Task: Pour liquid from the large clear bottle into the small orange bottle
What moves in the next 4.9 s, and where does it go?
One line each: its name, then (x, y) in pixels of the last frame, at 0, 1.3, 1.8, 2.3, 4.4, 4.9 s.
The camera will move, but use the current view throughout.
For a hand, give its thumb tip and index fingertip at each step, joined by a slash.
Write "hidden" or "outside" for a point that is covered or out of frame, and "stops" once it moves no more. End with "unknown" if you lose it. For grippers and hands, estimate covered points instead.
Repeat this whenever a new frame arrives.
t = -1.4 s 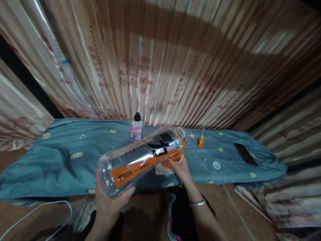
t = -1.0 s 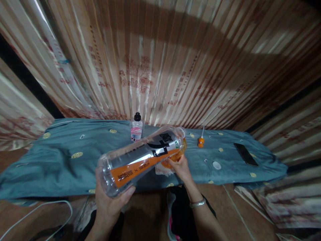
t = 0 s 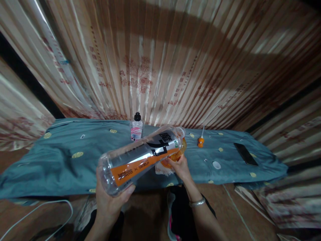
left hand: (132, 180)/(117, 172) (132, 179)/(116, 163) unknown

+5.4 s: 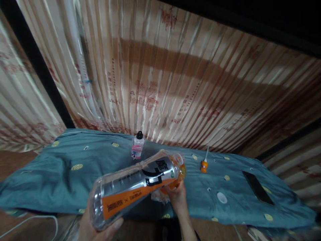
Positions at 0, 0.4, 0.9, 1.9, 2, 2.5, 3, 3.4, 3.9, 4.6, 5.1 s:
left hand: (119, 208)/(104, 182) (118, 207)/(104, 184) (118, 207)/(106, 188) (120, 208)/(107, 192) (120, 208)/(107, 192) (121, 208)/(107, 193) (120, 209)/(105, 187) (121, 211)/(105, 185) (121, 211)/(108, 193) (121, 210)/(107, 198) (120, 211)/(107, 195)

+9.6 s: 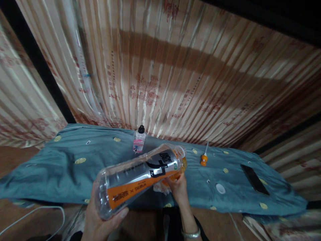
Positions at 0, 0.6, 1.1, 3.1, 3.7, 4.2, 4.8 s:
left hand: (127, 199)/(113, 185) (128, 199)/(112, 189) (128, 199)/(112, 178) (128, 198)/(108, 172) (128, 198)/(113, 182) unknown

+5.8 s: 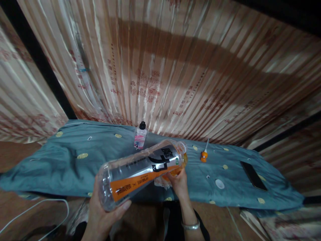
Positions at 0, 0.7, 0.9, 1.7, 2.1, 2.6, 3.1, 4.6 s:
left hand: (131, 192)/(116, 176) (130, 193)/(115, 180) (130, 193)/(112, 168) (130, 193)/(114, 170) (130, 193)/(113, 168) (130, 193)/(115, 182) (130, 193)/(112, 168) (131, 192)/(116, 176)

